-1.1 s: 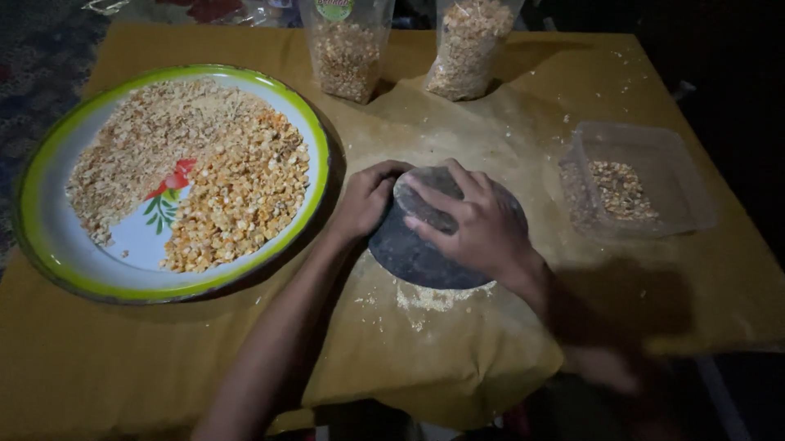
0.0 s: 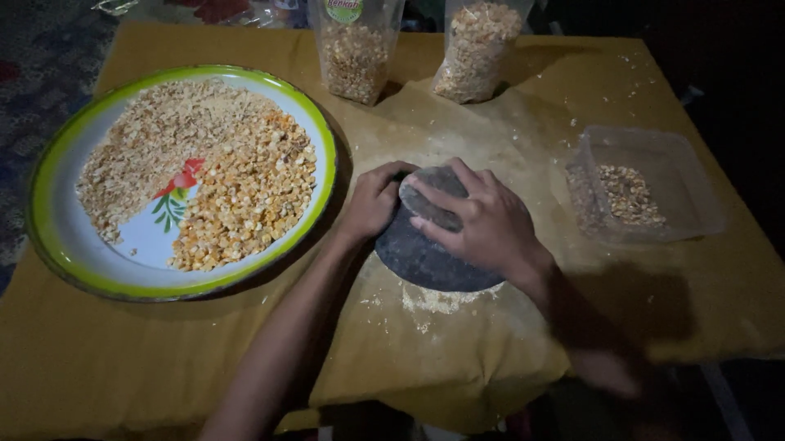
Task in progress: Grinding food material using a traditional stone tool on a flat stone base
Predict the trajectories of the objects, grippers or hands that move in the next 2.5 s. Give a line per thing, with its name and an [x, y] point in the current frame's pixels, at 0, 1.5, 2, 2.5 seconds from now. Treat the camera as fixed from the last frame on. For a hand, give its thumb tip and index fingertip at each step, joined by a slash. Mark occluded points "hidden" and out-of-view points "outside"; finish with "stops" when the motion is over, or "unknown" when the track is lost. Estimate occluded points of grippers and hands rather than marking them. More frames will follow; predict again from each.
small gray grinding stone: [437, 198] [489, 156] [515, 153] [519, 148]
left hand: [394, 183]/[420, 170] [387, 185]/[420, 171] [415, 184]/[435, 178] [440, 210]/[446, 199]
right hand: [417, 222]/[410, 183] [473, 164]/[477, 132] [493, 161]/[501, 139] [502, 148]/[500, 141]

